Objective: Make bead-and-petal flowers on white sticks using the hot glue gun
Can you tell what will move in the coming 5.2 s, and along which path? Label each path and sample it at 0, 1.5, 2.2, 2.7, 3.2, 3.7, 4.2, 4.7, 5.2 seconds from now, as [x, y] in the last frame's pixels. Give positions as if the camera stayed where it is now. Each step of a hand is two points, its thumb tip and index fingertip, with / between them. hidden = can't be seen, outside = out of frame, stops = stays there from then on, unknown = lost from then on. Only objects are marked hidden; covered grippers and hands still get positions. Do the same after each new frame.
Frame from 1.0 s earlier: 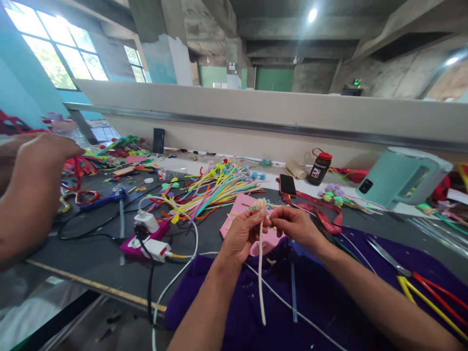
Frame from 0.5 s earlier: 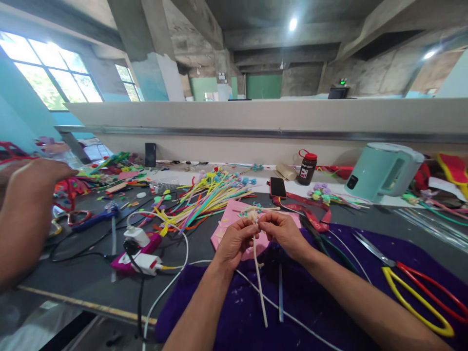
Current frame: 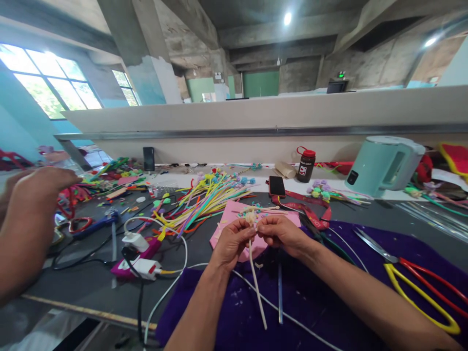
white stick with cream flower head: [253, 267] [243, 274] [243, 271] [243, 268] [242, 265] [244, 265] [249, 268] [251, 270] [253, 269]
blue hot glue gun: [281, 256] [281, 256] [281, 256] [281, 256] [281, 256] [310, 235] [298, 256] [300, 256] [296, 254]
right hand: [259, 229]/[262, 233] [268, 221]/[269, 225] [260, 228]/[259, 233] [292, 249]/[290, 248] [297, 262]/[293, 247] [314, 252]/[303, 252] [303, 275]/[287, 277] [309, 278]/[288, 280] [304, 276]/[284, 281]

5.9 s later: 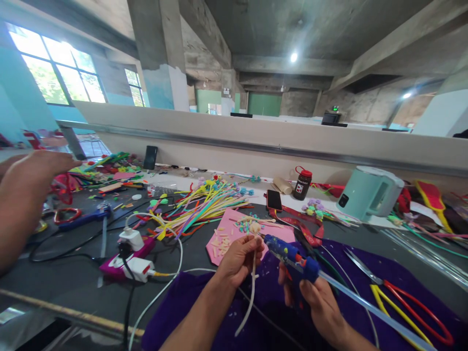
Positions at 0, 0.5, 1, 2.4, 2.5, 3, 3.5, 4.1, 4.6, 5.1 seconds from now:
right hand: [301, 280]/[281, 285] [305, 276]/[285, 282] [303, 277]/[285, 287] [299, 278]/[288, 286] [300, 277]/[289, 288] [301, 279]/[295, 298] [301, 278]/[297, 300] [300, 277]/[296, 296] [301, 277]/[297, 295] [302, 281]/[297, 289]

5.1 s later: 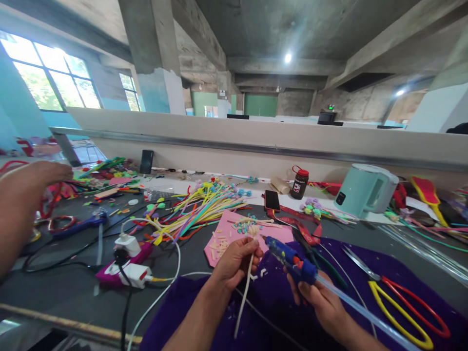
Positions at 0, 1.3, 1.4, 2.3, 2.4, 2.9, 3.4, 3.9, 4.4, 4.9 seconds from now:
white stick with cream flower head: [248, 279] [237, 274] [238, 274] [251, 262] [254, 266] [253, 272] [248, 275] [251, 269] stops
blue hot glue gun: [294, 261] [284, 271] stops
left hand: [259, 240]/[256, 248] [256, 241]/[256, 250] [257, 241]/[257, 250] [268, 228]/[268, 235] [271, 231]/[271, 240] [271, 238]/[269, 246] [269, 237]/[267, 246] [269, 238]/[271, 249] [270, 241]/[270, 250] [271, 248]/[266, 253]
right hand: [299, 280]/[294, 288] [264, 268]/[261, 269] [265, 262]/[262, 263] [277, 243]/[275, 239] [281, 240]/[278, 241] [277, 242]/[272, 242] [278, 242]/[275, 243] [290, 233]/[286, 234] stops

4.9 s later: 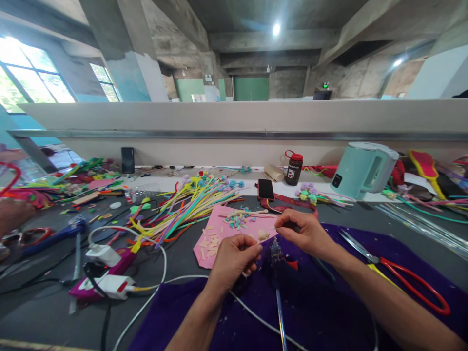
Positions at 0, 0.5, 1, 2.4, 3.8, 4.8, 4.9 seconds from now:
white stick with cream flower head: [242, 270] [244, 267] [249, 267] [257, 261] stops
left hand: [261, 246]/[257, 252] [261, 245]/[258, 253] [263, 249]/[259, 258] [262, 255]/[263, 264] stops
right hand: [283, 230]/[277, 232] [281, 233]/[277, 236] [280, 240]/[273, 243] [274, 245]/[270, 248] stops

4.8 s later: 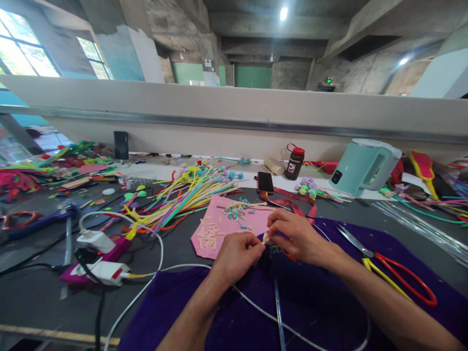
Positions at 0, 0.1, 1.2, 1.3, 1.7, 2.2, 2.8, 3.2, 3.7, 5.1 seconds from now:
white stick with cream flower head: [256, 252] [256, 251] [252, 254] [250, 253] [233, 274] [256, 246] [258, 243] [257, 242] [255, 238] [279, 278]
left hand: [262, 247]/[262, 257] [262, 247]/[262, 257] [263, 242]/[259, 250] [262, 240]/[258, 249] [261, 238]/[261, 246] [265, 239]/[262, 249] [264, 241]/[262, 238] [263, 240]/[263, 236] [258, 235]/[261, 235] [261, 220]/[266, 227]
right hand: [275, 238]/[271, 239] [275, 239]/[271, 239] [285, 218]/[275, 216] [284, 215]/[277, 214] [275, 238]/[265, 220] [269, 245]/[260, 224] [268, 246]/[260, 226] [267, 242]/[260, 224] [274, 226]/[263, 217] [265, 227]/[259, 235]

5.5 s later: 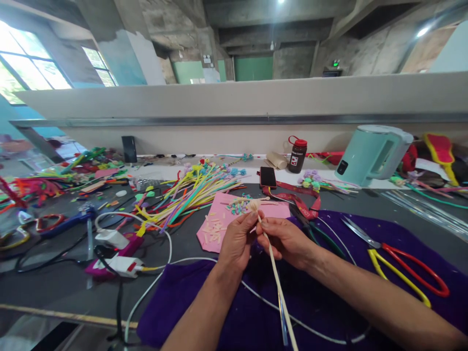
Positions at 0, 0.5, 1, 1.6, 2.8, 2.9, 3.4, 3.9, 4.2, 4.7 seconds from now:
white stick with cream flower head: [276, 272] [274, 271] [251, 267] [246, 270] [259, 264] [259, 264] [274, 268] [274, 270] [256, 263] [240, 257]
left hand: [258, 215]/[263, 215] [257, 215]/[261, 218] [262, 223]/[260, 227] [265, 230]/[265, 236] [258, 221]/[260, 224] [258, 222]/[262, 225] [263, 222]/[268, 220] [264, 222]/[263, 226] [249, 216]/[253, 220] [244, 213]/[249, 216]
right hand: [262, 224]/[257, 233] [261, 226]/[257, 236] [275, 221]/[272, 218] [267, 231]/[262, 218] [263, 226]/[262, 234] [257, 233]/[259, 241] [262, 225]/[265, 239] [260, 229]/[264, 241] [265, 229]/[263, 236] [287, 259]/[284, 261]

